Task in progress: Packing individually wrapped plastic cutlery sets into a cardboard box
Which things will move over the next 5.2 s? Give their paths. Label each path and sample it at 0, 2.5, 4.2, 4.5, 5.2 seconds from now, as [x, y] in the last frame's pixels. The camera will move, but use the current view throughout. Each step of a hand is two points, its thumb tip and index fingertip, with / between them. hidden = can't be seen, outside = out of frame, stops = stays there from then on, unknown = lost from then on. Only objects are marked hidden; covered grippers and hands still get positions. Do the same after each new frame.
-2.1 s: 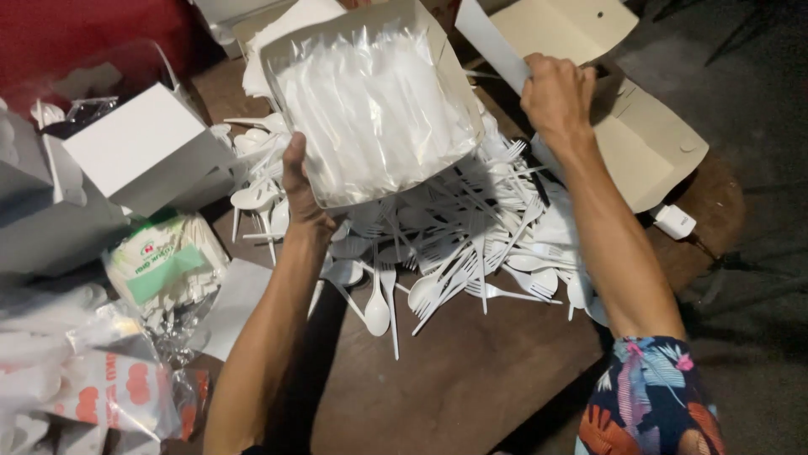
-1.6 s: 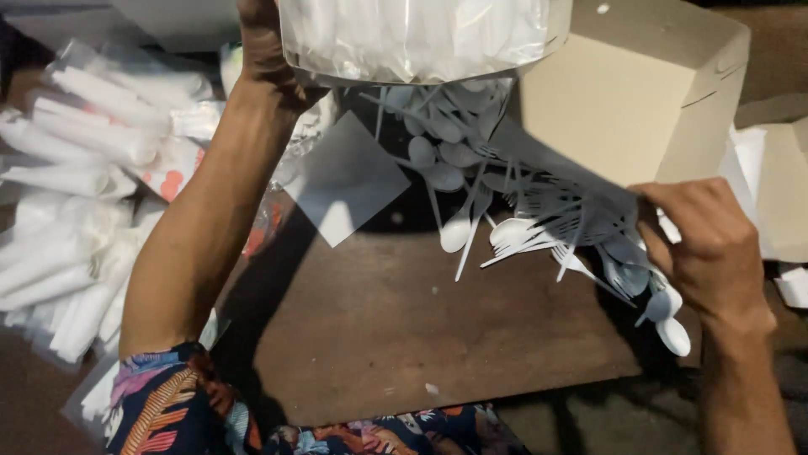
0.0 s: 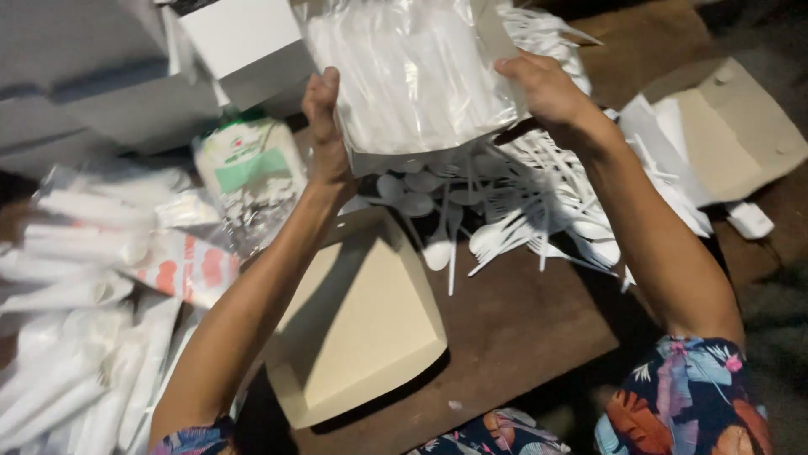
cardboard box full of wrapped cutlery: [410, 76] [631, 35] [621, 50] stops
open beige cardboard box: [353, 316] [353, 316] [353, 316] [353, 316] [376, 326]
left hand: [334, 81]/[320, 78] [324, 118]/[333, 78] [439, 145]/[434, 106] [343, 180]/[331, 161] [270, 296]/[278, 284]
right hand: [500, 63]/[483, 67] outside [525, 25]/[531, 8] [489, 39]/[510, 63] [372, 260]/[360, 248]

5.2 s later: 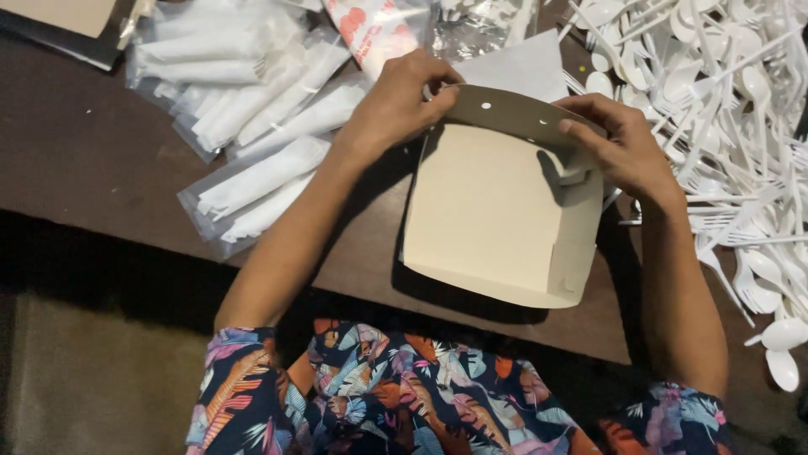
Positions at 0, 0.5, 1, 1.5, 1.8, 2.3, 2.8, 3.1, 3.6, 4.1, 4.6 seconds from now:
plastic-wrapped cutlery set: hidden hidden hidden [228, 26] [225, 35] [235, 3] [391, 21] [465, 73] [483, 113] [486, 119] [514, 121]
left hand: [449, 91]/[459, 87] [460, 80]/[454, 78] outside [233, 29]/[217, 9] [230, 37]/[206, 12] [229, 21]/[200, 19] [389, 66]/[364, 57] [470, 112]/[456, 97] [474, 151]/[479, 128] [474, 155]/[489, 111] [483, 168]/[496, 179]
right hand: [563, 126]/[555, 109] [570, 107]/[556, 97] outside [213, 30]/[272, 56] [242, 39]/[268, 49] outside outside [506, 23]/[512, 11] [519, 57]/[523, 20] [527, 53]/[546, 22] [568, 58]/[588, 14]

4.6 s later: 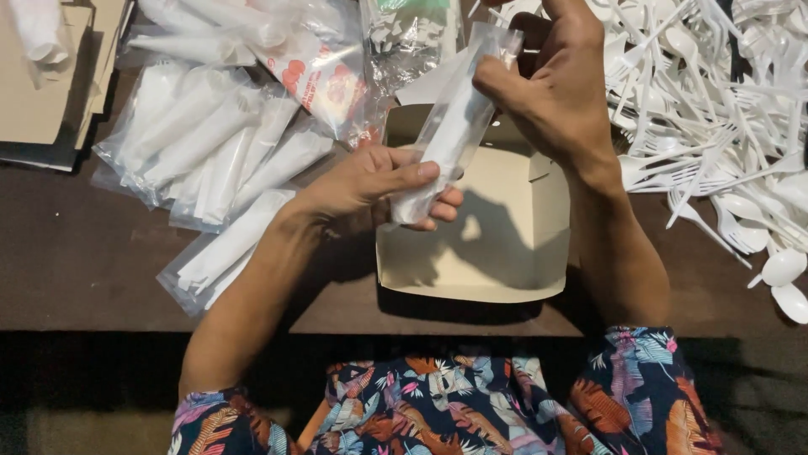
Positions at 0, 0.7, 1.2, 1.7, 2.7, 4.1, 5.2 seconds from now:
plastic-wrapped cutlery set: [454, 126] [450, 124] [492, 110] [463, 176] [490, 126] [468, 159] [450, 141]
left hand: [436, 177]/[455, 184] [439, 181]/[435, 168] [410, 146]/[415, 137] [376, 207]/[386, 214] [410, 139]/[438, 132] [456, 191]/[464, 170] [432, 162]/[434, 144]
right hand: [485, 58]/[490, 15] [469, 73]/[480, 36] [551, 130]/[536, 81] [653, 175]/[616, 173] [530, 68]/[535, 50] [492, 105]/[488, 87] [477, 77]/[478, 79]

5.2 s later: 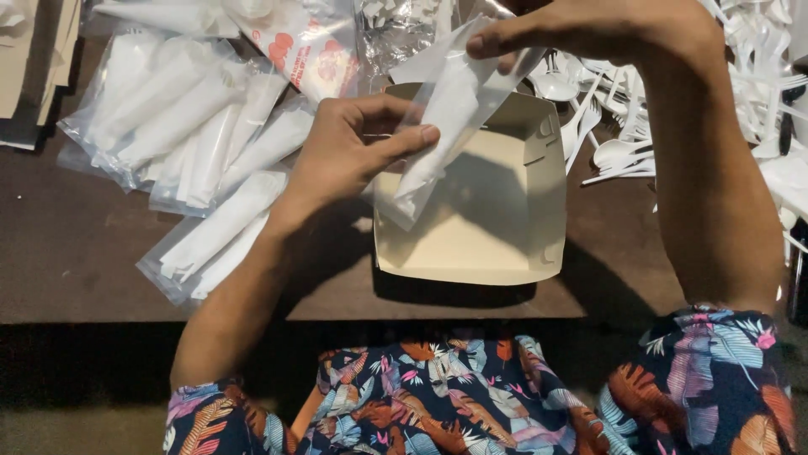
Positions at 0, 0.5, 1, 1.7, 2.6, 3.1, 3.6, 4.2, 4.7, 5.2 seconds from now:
plastic-wrapped cutlery set: [448, 120] [433, 116] [402, 90] [351, 56] [355, 71] [386, 90] [393, 92] [404, 95] [399, 102] [396, 104]
paper-wrapped toothpick: hidden hidden hidden hidden hidden outside outside outside [418, 1] [418, 3]
left hand: [433, 140]/[434, 122] [416, 130]/[416, 125] [385, 98]/[378, 90] [335, 61]/[331, 54] [342, 75]/[341, 75] [372, 98]/[371, 74] [376, 101]/[377, 80] [390, 112]/[394, 84] stops
right hand: [477, 53]/[477, 55] [465, 48]/[456, 41] [458, 32]/[455, 25] [408, 3]/[400, 12] outside outside outside outside outside outside

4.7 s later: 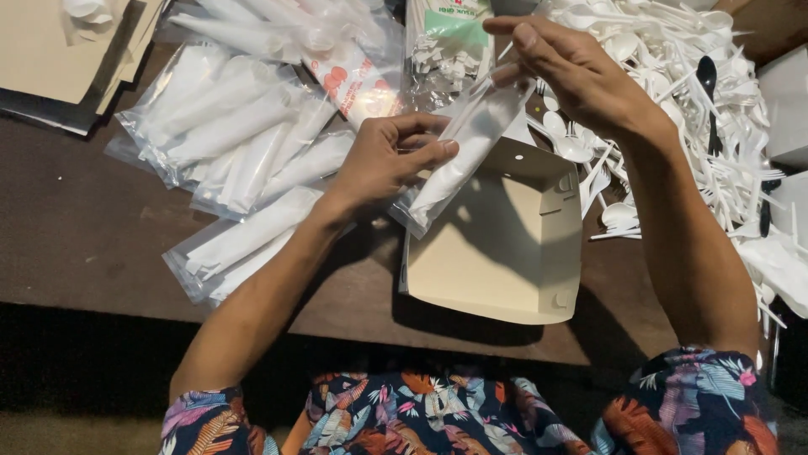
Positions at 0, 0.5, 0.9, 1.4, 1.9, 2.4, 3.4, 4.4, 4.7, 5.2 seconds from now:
plastic-wrapped cutlery set: [467, 145] [466, 146] [467, 142] [487, 152] [456, 219] [440, 223] [443, 221] [438, 234] stops
plastic-wrapped cutlery set: [232, 128] [232, 128] [232, 128] [232, 128] [232, 128] [232, 128] [232, 128] [253, 117] [259, 114] [275, 92]
left hand: [454, 148]/[453, 126] [455, 150]/[455, 129] [453, 152]/[454, 129] [478, 181]/[466, 137] [437, 158]/[414, 139] [432, 163]/[421, 145] [438, 162]/[420, 150] [265, 72]/[254, 74] [239, 115]/[234, 112] [245, 88]/[239, 63]
right hand: [523, 38]/[486, 24] [522, 41]/[481, 20] [487, 78]/[487, 61] [512, 86]/[506, 66] [465, 169]/[462, 161] [438, 180]/[452, 147] [452, 239]/[458, 203] [377, 90]/[400, 104] [268, 102]/[306, 106] [321, 52]/[319, 49]

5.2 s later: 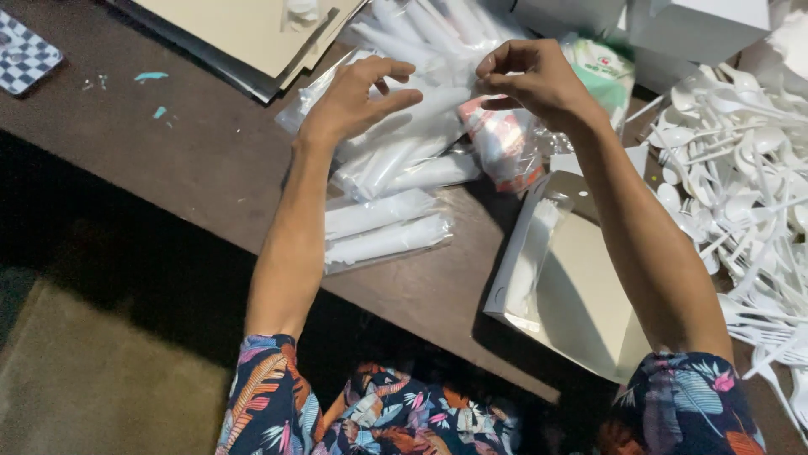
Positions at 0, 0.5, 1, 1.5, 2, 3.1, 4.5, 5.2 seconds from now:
plastic-wrapped cutlery set: [423, 104] [589, 146] [642, 163] [639, 173] [640, 173] [651, 192] [575, 272] [585, 269]
left hand: [416, 96]/[413, 74] [574, 158]/[543, 160] [623, 181]/[621, 172] [605, 206]/[610, 167] [610, 223]/[608, 199] [609, 239]/[613, 213] [544, 248]/[575, 161] [550, 251]/[562, 224]
right hand: [483, 81]/[483, 78] [630, 93]/[651, 79] [660, 151]/[652, 129] [650, 148]/[649, 137] [649, 152]/[646, 133] [683, 132]/[682, 133] [590, 225]/[594, 229] [578, 290]/[597, 238]

